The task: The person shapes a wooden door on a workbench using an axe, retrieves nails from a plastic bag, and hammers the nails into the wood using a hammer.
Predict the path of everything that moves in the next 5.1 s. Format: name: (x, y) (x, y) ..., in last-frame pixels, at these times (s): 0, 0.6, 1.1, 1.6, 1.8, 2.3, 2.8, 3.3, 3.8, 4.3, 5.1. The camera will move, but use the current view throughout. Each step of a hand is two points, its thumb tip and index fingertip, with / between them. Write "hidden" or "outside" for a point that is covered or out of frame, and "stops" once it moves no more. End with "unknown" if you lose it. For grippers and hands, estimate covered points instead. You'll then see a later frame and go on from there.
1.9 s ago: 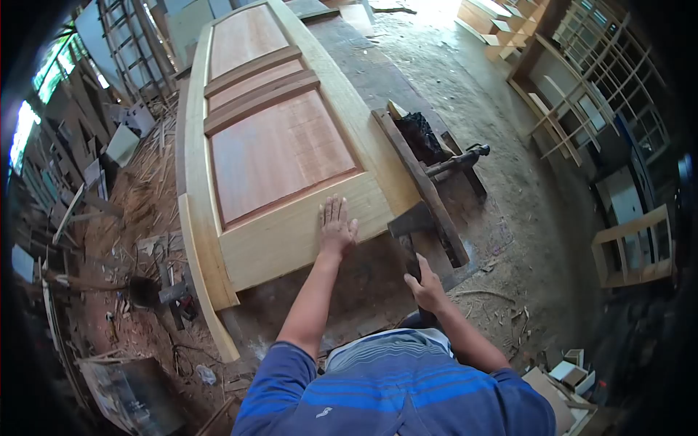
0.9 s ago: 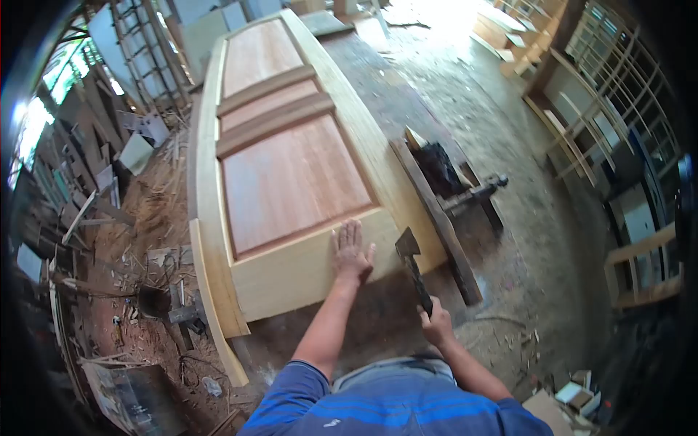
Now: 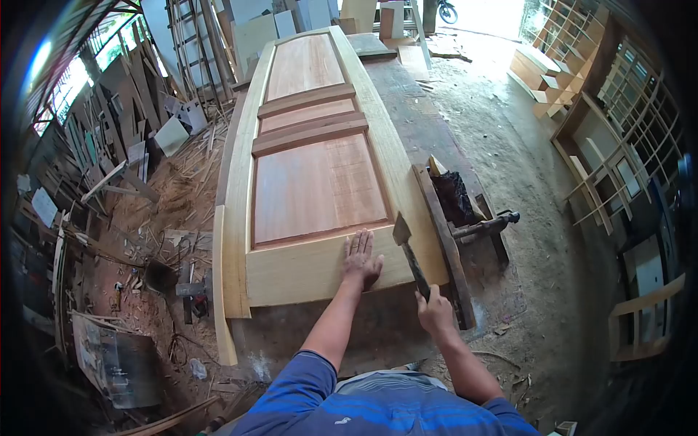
axe with dark wooden handle: (412, 259) (418, 274) (412, 279) (407, 285) stops
ball-peen hammer: hidden hidden hidden hidden hidden hidden (439, 184) (437, 180) (460, 163) (397, 218) (393, 221)
black plastic bag: (453, 197) (453, 197) (453, 197) (453, 197) (453, 197) (454, 194) (470, 197) (470, 197) (470, 197) (470, 197) (479, 165)
left hand: (381, 256)/(368, 232) (381, 256)/(368, 231) (378, 256)/(368, 234) (374, 263)/(358, 243) stops
right hand: (418, 294)/(430, 293) (419, 309)/(430, 310) (401, 314)/(413, 316) (464, 288)/(462, 279) (493, 241)/(492, 240) (461, 191)/(460, 187) (445, 190)/(446, 182) (443, 191)/(445, 194) (452, 185)/(452, 178) (413, 226)/(410, 221) (483, 176)/(482, 164)

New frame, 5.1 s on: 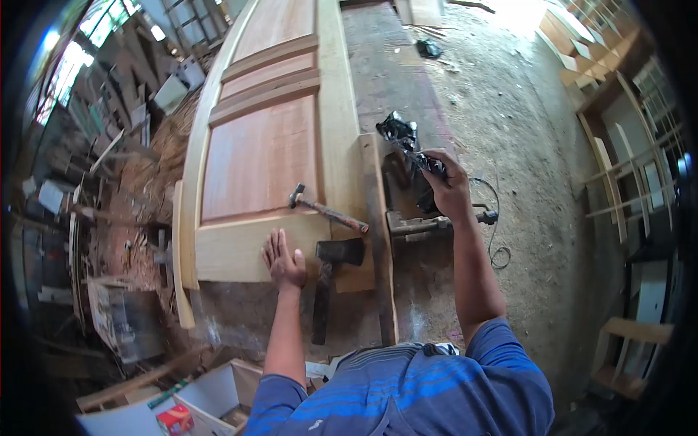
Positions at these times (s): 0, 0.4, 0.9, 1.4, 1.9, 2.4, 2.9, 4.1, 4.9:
black plastic bag: (410, 158) (292, 220) (231, 261) (262, 249) (264, 250) (263, 250) (263, 252) (219, 192) (219, 192)
left hand: (299, 252)/(280, 230) (296, 254)/(275, 233) (228, 272)/(225, 260) (257, 263)/(253, 234) (257, 262)/(256, 245) (260, 262)/(256, 246) (261, 265)/(254, 244) (243, 250)/(240, 238) (254, 264)/(256, 259)
right hand: (423, 171)/(422, 154) (304, 196)/(300, 184) (249, 295)/(250, 272) (268, 246)/(273, 238) (273, 252)/(268, 238) (269, 261)/(262, 241) (267, 254)/(267, 247) (271, 242)/(274, 238) (309, 316)/(327, 303)

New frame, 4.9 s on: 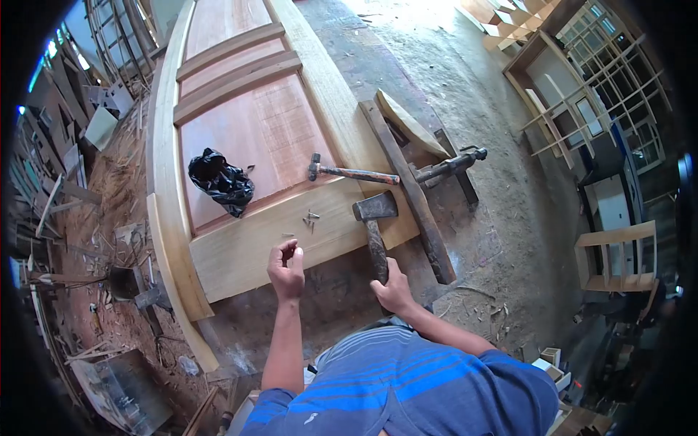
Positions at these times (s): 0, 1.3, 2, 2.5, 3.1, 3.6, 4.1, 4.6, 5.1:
axe with dark wooden handle: (375, 238) (265, 262) (292, 272) (396, 215) (381, 218) (386, 228) (305, 189) (274, 213) (274, 213)
ball-peen hammer: (351, 173) (304, 173) (284, 172) (284, 172) (284, 172) (284, 172) (284, 172) (282, 171) (391, 178)
small nail: (294, 246) hidden hidden (275, 209) (274, 210) (274, 210) hidden hidden hidden
left hand: (294, 249)/(294, 243) (303, 240)/(302, 237) (240, 242)/(244, 236) (277, 211)/(278, 209) (279, 209)/(278, 207) (281, 211)/(281, 209) (273, 217)/(273, 217) (264, 215)/(264, 213) (266, 214)/(266, 212)
right hand: (374, 281)/(384, 262) (323, 186)/(326, 178) (332, 307)/(333, 300) (400, 253)/(412, 242) (394, 255)/(407, 250) (399, 267)/(411, 262) (319, 224)/(326, 235) (296, 179)/(297, 172) (400, 202)/(405, 204)

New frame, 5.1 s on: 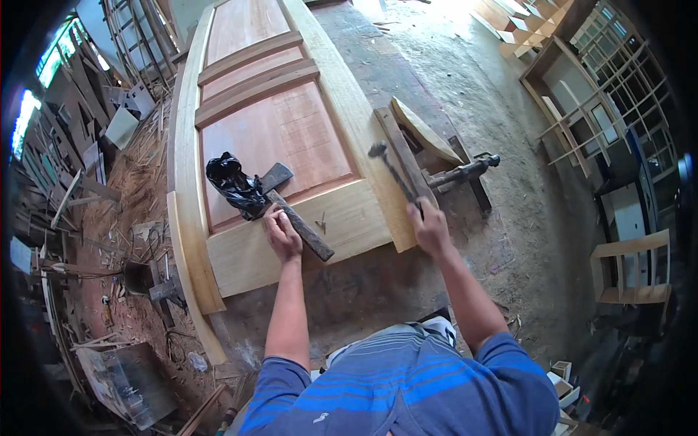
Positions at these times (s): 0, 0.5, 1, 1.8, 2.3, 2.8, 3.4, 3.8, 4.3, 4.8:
ball-peen hammer: (399, 181) (436, 185) (427, 173) (423, 168) (416, 170) (426, 160) (421, 168) (422, 164) (414, 179) (416, 177)
small nail: hidden (357, 189) (362, 184) (371, 182) (373, 181) (367, 182) hidden hidden hidden hidden
left hand: (281, 214)/(281, 212) (363, 189)/(358, 185) (365, 184)/(360, 181) (374, 184)/(366, 172) (377, 184)/(367, 168) (362, 185)/(354, 169) (332, 210)/(326, 201) (333, 213)/(331, 208) (328, 213)/(329, 209) (333, 209)/(332, 202)
right hand: (410, 205)/(415, 208) (438, 214)/(436, 213) (435, 201)/(434, 198) (431, 193)/(432, 191) (431, 192)/(433, 189) (438, 187)/(442, 184) (434, 189)/(442, 189) (435, 187)/(444, 185) (430, 197)/(437, 191) (429, 195)/(437, 190)

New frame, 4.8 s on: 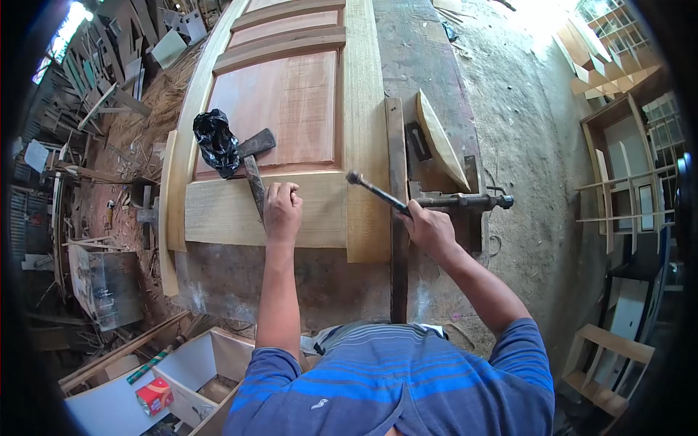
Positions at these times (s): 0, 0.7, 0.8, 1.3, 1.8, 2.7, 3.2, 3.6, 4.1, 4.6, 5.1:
ball-peen hammer: (382, 194) (398, 208) (398, 207) (400, 207) (400, 209) (389, 204) (382, 206) (382, 205) (392, 201) (384, 201) (385, 212)
small nail: hidden (306, 191) (294, 189) (320, 195) (345, 201) (347, 200) (345, 198) (345, 198) (346, 199) hidden hidden
left hand: (292, 195)/(293, 188) (308, 197)/(307, 190) (294, 193)/(294, 186) (304, 192)/(302, 188) (348, 205)/(344, 200) (350, 203)/(342, 190) (350, 200)/(340, 188) (350, 201)/(340, 188) (349, 201)/(340, 186) (287, 165)/(285, 159) (288, 168)/(285, 165)
right hand: (402, 217)/(414, 214) (412, 232)/(427, 237) (413, 232)/(427, 237) (412, 232)/(426, 237) (412, 232)/(426, 236) (407, 229)/(420, 228) (404, 224)/(418, 224) (404, 225)/(419, 226) (405, 227)/(418, 227) (405, 222)/(420, 223) (403, 228)/(418, 229)

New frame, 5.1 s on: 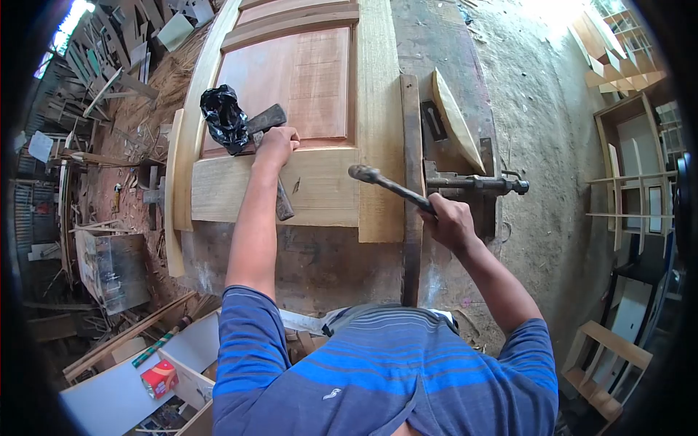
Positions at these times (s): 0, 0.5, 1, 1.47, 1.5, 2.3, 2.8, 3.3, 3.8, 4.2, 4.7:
ball-peen hammer: (400, 191) (406, 182) (402, 191) (401, 187) (401, 187) (421, 196) (402, 205) (401, 204) (402, 206) (402, 212) (401, 206)
small nail: hidden (304, 145) (304, 145) (327, 161) (333, 167) (363, 191) (363, 193) hidden hidden hidden hidden
left hand: (299, 144)/(296, 141) (302, 148)/(303, 143) (303, 148)/(302, 145) (330, 163)/(327, 159) (333, 169)/(331, 164) (364, 194)/(360, 189) (362, 199)/(356, 183) (308, 185)/(301, 166) (296, 188)/(292, 183) (303, 187)/(297, 188) (300, 183)/(298, 186)
right hand: (418, 208)/(433, 210) (425, 203)/(440, 205) (419, 211)/(435, 210) (420, 207)/(433, 205) (420, 205)/(434, 204) (434, 222)/(447, 224) (420, 231)/(436, 230) (423, 226)/(438, 226) (419, 232)/(435, 231) stops

